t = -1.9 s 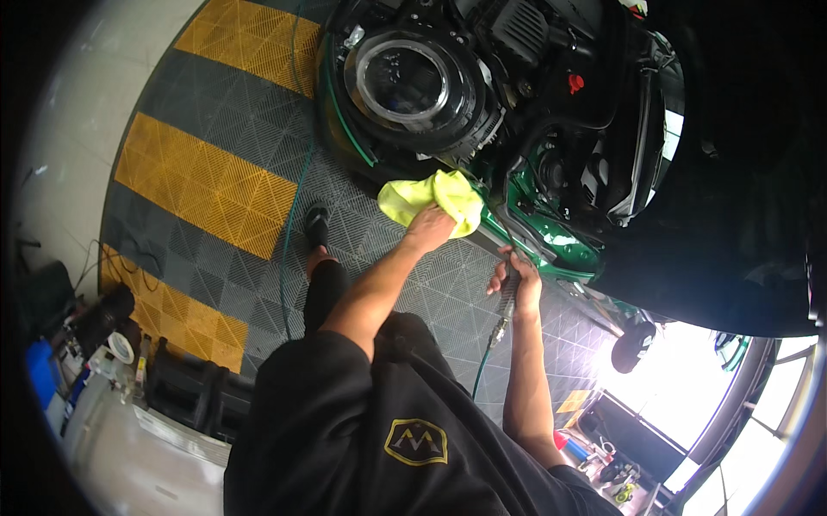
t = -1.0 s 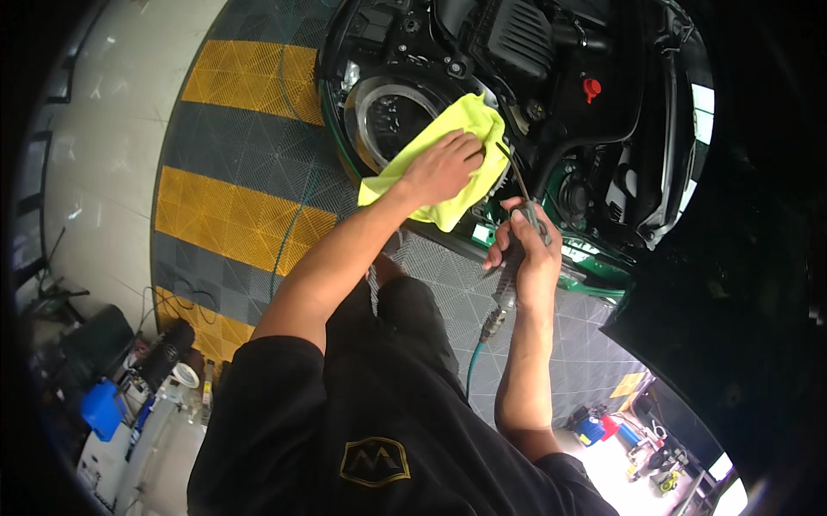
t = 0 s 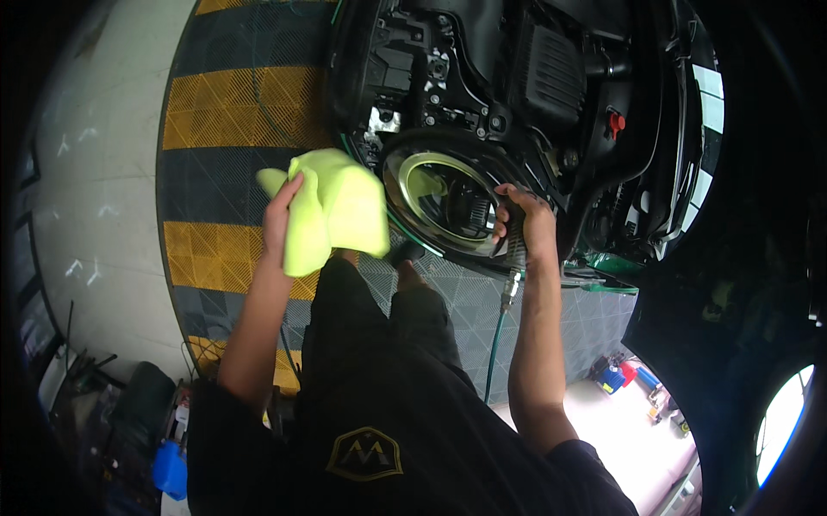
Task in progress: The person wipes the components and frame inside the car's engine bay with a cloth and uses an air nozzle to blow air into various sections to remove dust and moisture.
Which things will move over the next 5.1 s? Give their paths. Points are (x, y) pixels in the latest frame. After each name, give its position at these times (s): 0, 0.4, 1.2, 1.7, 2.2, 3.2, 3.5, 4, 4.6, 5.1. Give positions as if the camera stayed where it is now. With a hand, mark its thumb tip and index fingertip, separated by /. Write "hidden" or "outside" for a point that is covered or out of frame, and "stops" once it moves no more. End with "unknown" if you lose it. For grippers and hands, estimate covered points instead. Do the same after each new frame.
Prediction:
yellow-green microfiber cloth: (333, 206) (416, 176) (473, 150) (406, 128) (389, 236) (434, 292) (433, 286) (504, 290) (463, 300) (459, 345)
gray air blow gun with teal hose: (514, 226) (535, 261) (449, 306) (431, 299) (438, 298) (511, 312) (553, 339) (567, 344) (543, 302) (540, 299)
left hand: (299, 171)/(324, 169) (462, 156)/(465, 151) (470, 163)/(478, 154) (415, 138)/(417, 128) (404, 230)/(408, 235) (426, 282)/(424, 275) (434, 287)/(436, 280) (510, 309)/(515, 304) (447, 317)/(453, 312) (445, 300)/(481, 331)
right hand: (513, 189)/(499, 192) (535, 226)/(522, 227) (447, 289)/(440, 290) (429, 287)/(423, 284) (438, 283)/(431, 279) (511, 302)/(512, 303) (557, 318)/(548, 316) (575, 324)/(564, 319) (543, 289)/(535, 288) (537, 278)/(533, 281)

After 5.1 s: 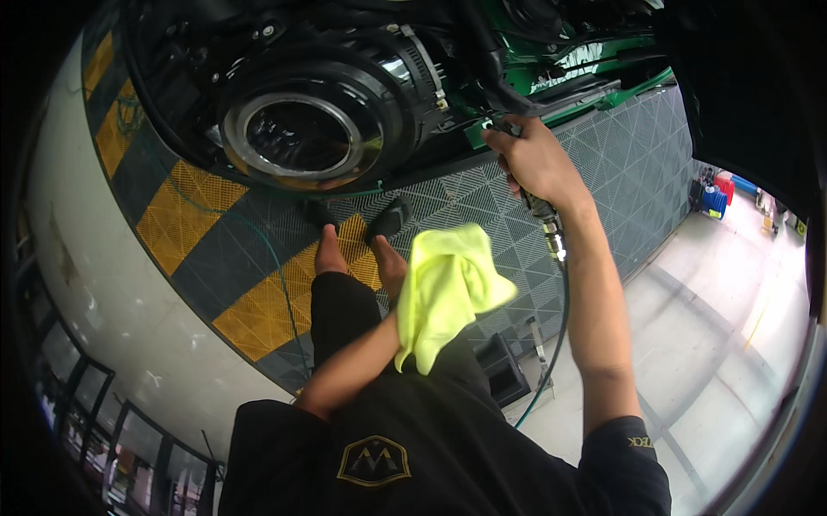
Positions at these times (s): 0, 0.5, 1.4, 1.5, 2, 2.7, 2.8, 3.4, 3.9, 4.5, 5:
yellow-green microfiber cloth: (448, 290) (444, 314) (433, 178) (444, 166) (436, 179) (325, 222) (331, 218) (366, 202) (335, 206) (200, 165) (224, 172)
gray air blow gun with teal hose: (522, 161) (526, 145) (505, 252) (507, 248) (502, 215) (424, 235) (430, 233) (360, 248) (290, 236) (230, 231) (235, 210)
left hand: (402, 242)/(464, 257) (419, 272)/(469, 277) (464, 168)/(455, 156) (463, 157)/(450, 141) (421, 175)/(415, 166) (340, 233)/(332, 222) (352, 230)/(344, 216) (357, 202)/(355, 199) (306, 208)/(311, 204) (223, 170)/(228, 169) (241, 167)/(245, 165)
right hand: (488, 135)/(495, 143) (479, 119)/(495, 139) (483, 223)/(481, 241) (484, 219)/(484, 239) (479, 177)/(470, 189) (407, 221)/(414, 224) (413, 223)/(423, 222) (352, 256)/(361, 235) (280, 236)/(292, 218) (217, 234)/(236, 223) (223, 214)/(245, 202)

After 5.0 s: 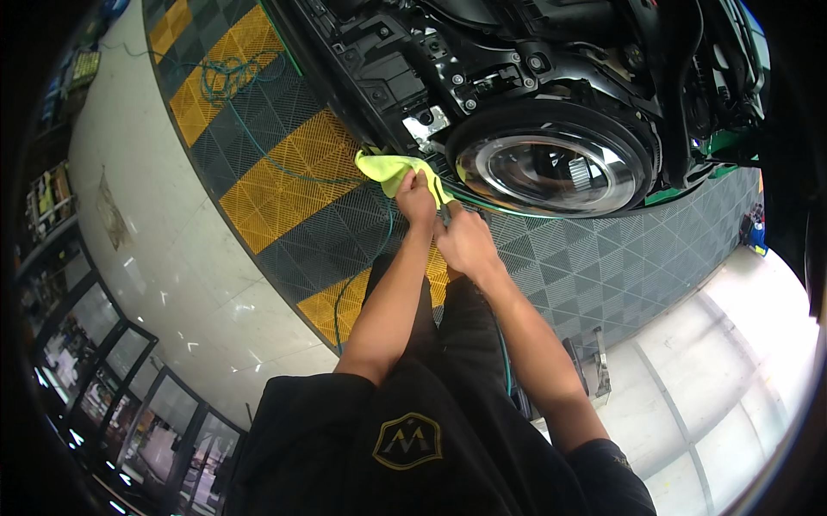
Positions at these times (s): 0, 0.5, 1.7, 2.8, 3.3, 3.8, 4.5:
yellow-green microfiber cloth: (397, 170) (396, 171) (398, 171) (390, 167) (382, 174) (395, 86) (407, 44)
gray air blow gun with teal hose: (447, 219) (444, 214) (450, 216) (440, 186) (509, 243) (703, 232) (685, 180)
left hand: (421, 169)/(420, 167) (434, 171)/(428, 166) (439, 171)/(425, 161) (409, 176)/(406, 169) (327, 164)/(327, 147) (407, 57)/(404, 47) (435, 35)/(439, 27)
right hand: (439, 223)/(453, 212) (440, 215)/(456, 208) (446, 220)/(460, 215) (433, 190)/(445, 179) (489, 224)/(483, 229) (712, 187)/(694, 188) (681, 130)/(664, 139)

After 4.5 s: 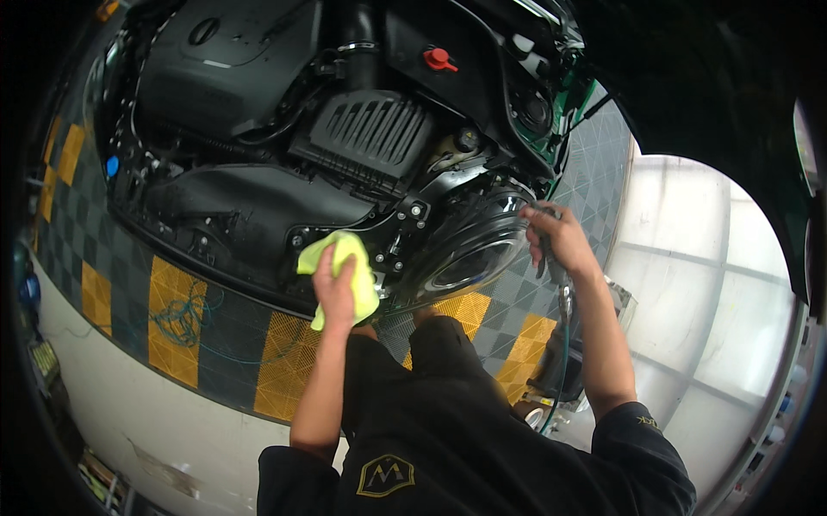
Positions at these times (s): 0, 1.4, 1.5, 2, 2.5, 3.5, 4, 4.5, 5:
yellow-green microfiber cloth: (341, 273) (414, 136) (418, 84) (440, 29) outside (337, 332) (164, 351) (121, 116) (296, 63)
gray air blow gun with teal hose: (549, 239) (592, 216) (584, 201) (520, 210) (509, 222) (441, 232) (204, 183) (260, 228) (268, 271)
left hand: (352, 256)/(345, 241) (383, 85)/(384, 84) (399, 25)/(390, 20) (460, 72)/(458, 64) outside (331, 315)/(343, 292) (200, 359)/(216, 334) (137, 73)/(145, 62) (311, 83)/(326, 81)
right hand: (530, 211)/(523, 219) (592, 198)/(576, 199) (585, 175)/(567, 176) (522, 188)/(499, 185) (517, 194)/(498, 189) (457, 218)/(450, 183) (184, 192)/(217, 139) (251, 236)/(258, 198) (255, 278)/(277, 247)

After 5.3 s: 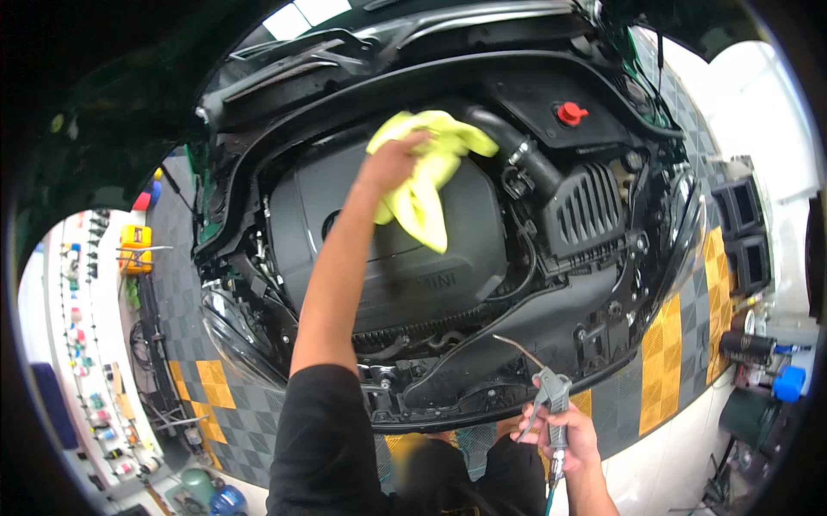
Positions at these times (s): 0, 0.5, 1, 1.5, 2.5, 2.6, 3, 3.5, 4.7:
yellow-green microfiber cloth: (426, 165) (360, 159) (391, 252) (351, 242) (200, 76) (310, 23) outside (253, 55) (247, 66)
gray air blow gun with teal hose: (554, 402) (574, 379) (651, 311) (716, 79) (668, 166) (693, 215) (697, 159) outside outside
left hand: (416, 162)/(430, 142) (405, 154)/(378, 132) (403, 277)/(415, 264) (371, 233)/(360, 220) (168, 74)/(178, 57) (268, 15)/outside outside (205, 44)/(217, 27) (267, 21)/(268, 23)
right hand: (555, 419)/(537, 383) (572, 391)/(558, 376) (672, 302)/(623, 262) (728, 57)/(689, 26) (676, 155)/(650, 142) (704, 207)/(683, 191) (708, 138)/(683, 129) outside outside

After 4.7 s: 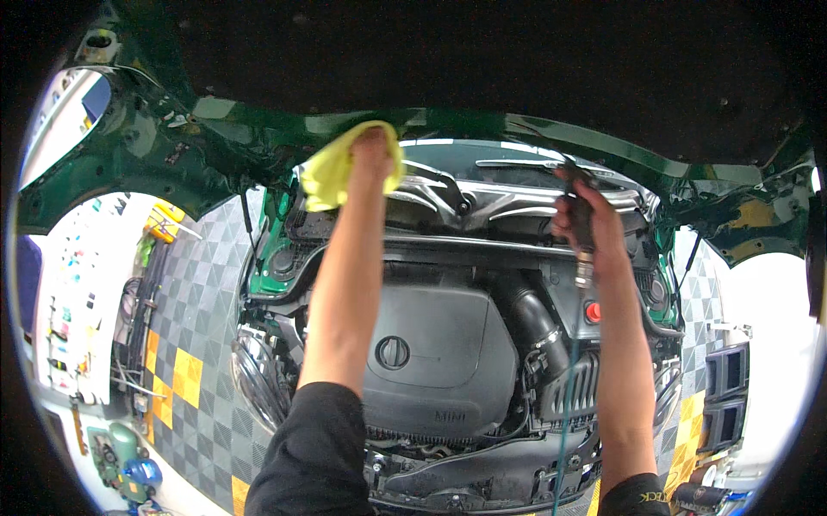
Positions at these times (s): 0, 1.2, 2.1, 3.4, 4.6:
yellow-green microfiber cloth: (346, 165) (369, 169) (274, 188) (94, 117) hidden
gray air blow gun with teal hose: (578, 209) (507, 237) (314, 177) hidden hidden
left hand: (378, 131)/(377, 130) (336, 148)/(340, 145) (262, 180)/(256, 172) (101, 85)/(106, 73) unknown
right hand: (578, 181)/(556, 171) (515, 209)/(492, 205) (299, 166)/(294, 166) unknown

